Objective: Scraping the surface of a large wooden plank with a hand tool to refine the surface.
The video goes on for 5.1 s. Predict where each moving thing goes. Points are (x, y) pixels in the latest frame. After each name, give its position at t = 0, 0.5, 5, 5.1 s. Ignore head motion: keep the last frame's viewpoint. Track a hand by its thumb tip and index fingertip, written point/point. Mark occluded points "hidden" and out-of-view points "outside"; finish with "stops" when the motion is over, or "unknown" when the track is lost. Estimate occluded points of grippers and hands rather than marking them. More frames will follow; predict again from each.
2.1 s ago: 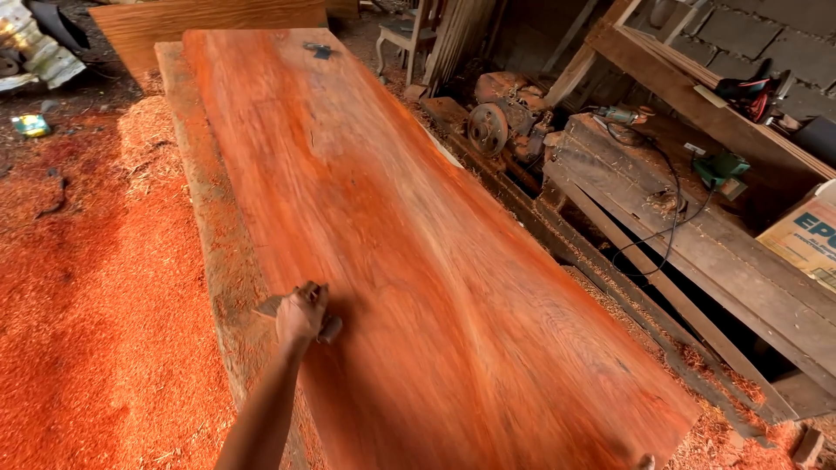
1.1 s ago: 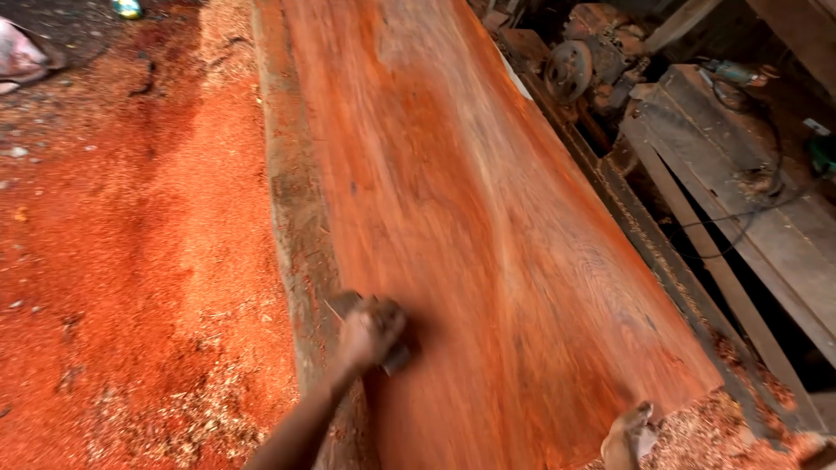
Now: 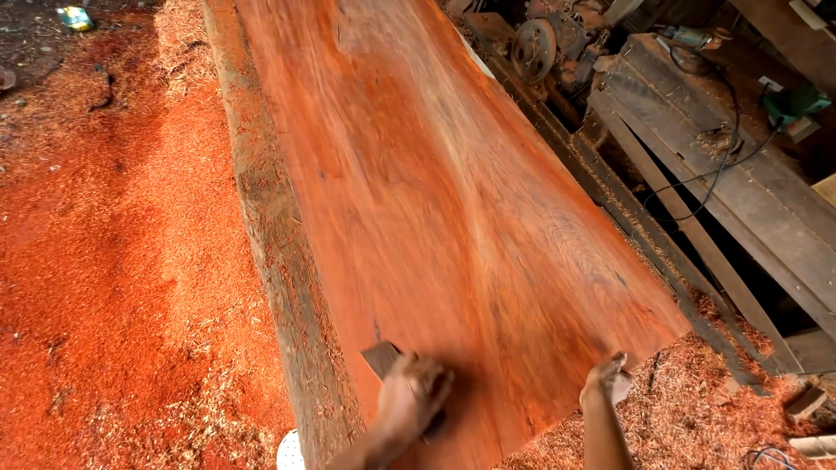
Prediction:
flat dark brown scraping block: (404, 386) (383, 274) (387, 331) (381, 314)
left hand: (441, 366)/(432, 362) (416, 255)/(408, 254) (412, 315)/(405, 299) (399, 297)/(395, 279)
right hand: (623, 350)/(609, 368) (631, 368)/(614, 388) unknown

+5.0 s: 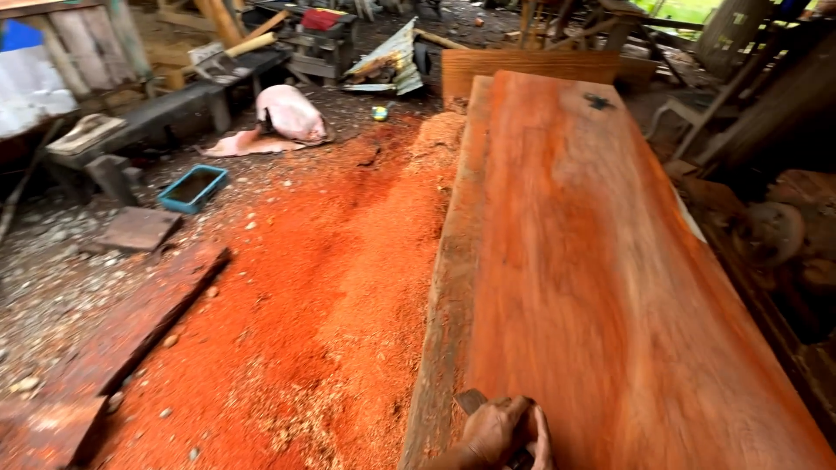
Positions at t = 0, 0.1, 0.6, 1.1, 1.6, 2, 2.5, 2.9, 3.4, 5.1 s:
flat dark brown scraping block: (496, 426) (494, 408) (488, 334) (465, 440) (446, 462) (462, 333) (462, 339) outside (463, 387) (492, 427)
left hand: (528, 425)/(528, 406) (522, 400)/(525, 381) (516, 334)/(514, 320) (494, 428)/(501, 410) (475, 452)/(487, 436) (486, 329)/(491, 318) (492, 336)/(494, 326) outside (493, 389)/(502, 371) (520, 433)/(526, 422)

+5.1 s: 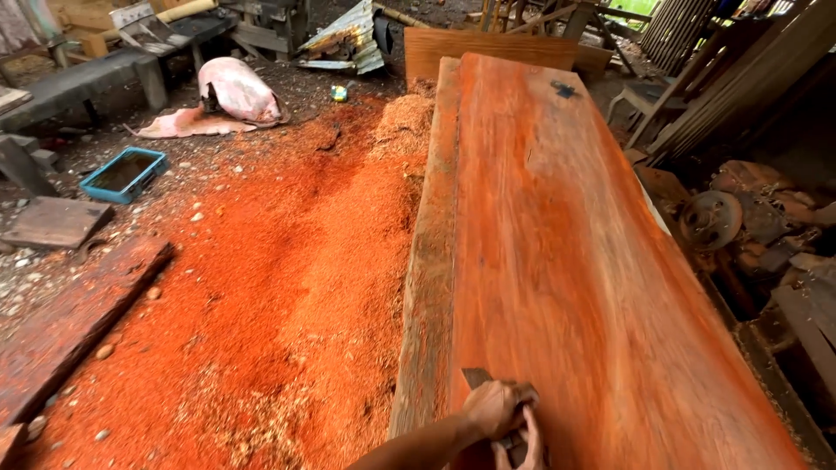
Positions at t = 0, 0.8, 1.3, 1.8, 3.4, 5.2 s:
flat dark brown scraping block: (496, 406) (519, 318) outside (458, 394) (487, 413) (512, 450)
left hand: (527, 411)/(533, 400) (546, 318)/(549, 307) outside (497, 391)/(502, 387) (520, 411)/(523, 411) (550, 459)/(552, 457)
right hand: (500, 430)/(532, 399) (522, 342)/(553, 313) unknown

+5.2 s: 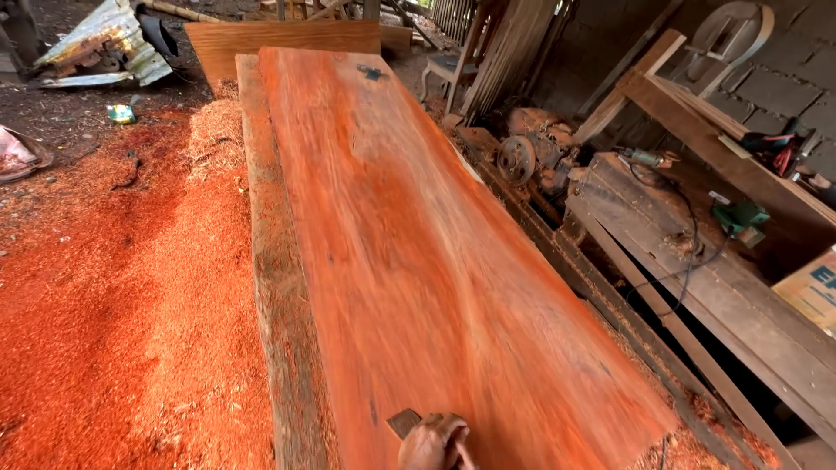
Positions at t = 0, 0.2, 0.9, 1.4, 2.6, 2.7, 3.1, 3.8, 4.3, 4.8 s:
flat dark brown scraping block: (426, 444) (404, 394) (384, 315) outside (373, 324) (371, 346) outside (347, 328) (342, 300) outside
left hand: (461, 433)/(462, 430) (435, 378)/(438, 373) (408, 305)/(408, 296) (440, 453)/(437, 451) (397, 309)/(395, 300) (397, 328)/(394, 320) (409, 467)/(410, 467) (373, 315)/(369, 303) (367, 289)/(365, 278) (412, 460)/(414, 444)

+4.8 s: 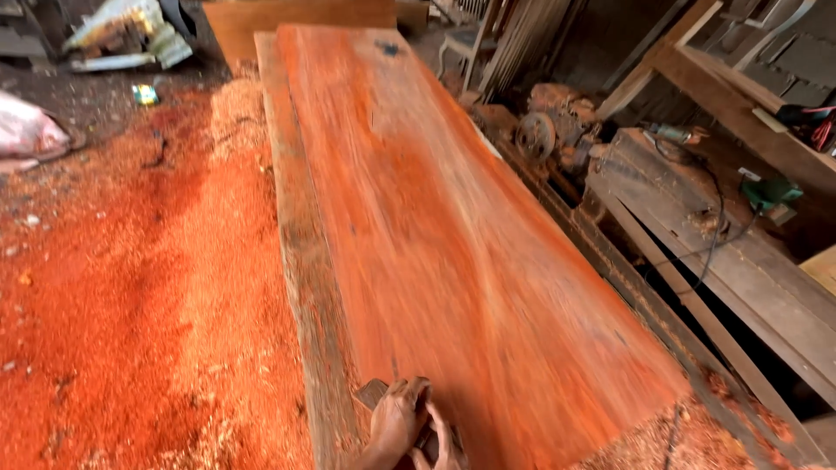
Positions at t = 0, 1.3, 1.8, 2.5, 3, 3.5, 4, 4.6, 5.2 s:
flat dark brown scraping block: (396, 416) (418, 262) (452, 437) (477, 280) (483, 285) (476, 455) (478, 365) (482, 269) (484, 388)
left hand: (423, 402)/(425, 388) (442, 257)/(441, 249) (480, 425)/(487, 413) (503, 273)/(502, 267) (509, 278)/(507, 269) (509, 440)/(512, 429) (507, 348)/(506, 339) (506, 264)/(504, 259) (513, 376)/(512, 370)
right hand: (414, 450)/(432, 406) (429, 287)/(446, 255) outside/(493, 429) (486, 299)/(506, 273) (497, 309)/(514, 279) outside/(520, 452) (496, 396)/(515, 357) (494, 292)/(510, 262) (503, 422)/(524, 383)

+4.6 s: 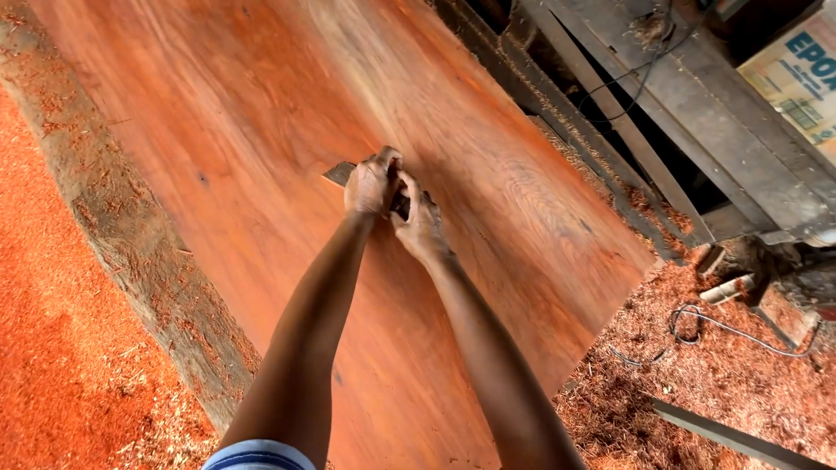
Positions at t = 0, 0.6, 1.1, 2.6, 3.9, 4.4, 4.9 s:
flat dark brown scraping block: (367, 189) (406, 348) (418, 357) (401, 410) (396, 388) (343, 376) (281, 215)
left hand: (397, 172)/(393, 165) (436, 319)/(434, 314) (449, 338)/(450, 325) (428, 394)/(428, 387) (417, 372)/(421, 363) (369, 350)/(366, 342) (317, 200)/(312, 184)
right hand: (391, 216)/(400, 172) (435, 379)/(449, 329) (441, 386)/(457, 340) (429, 428)/(438, 383) (423, 413)/(437, 368) (373, 396)/(384, 347) (305, 240)/(315, 194)

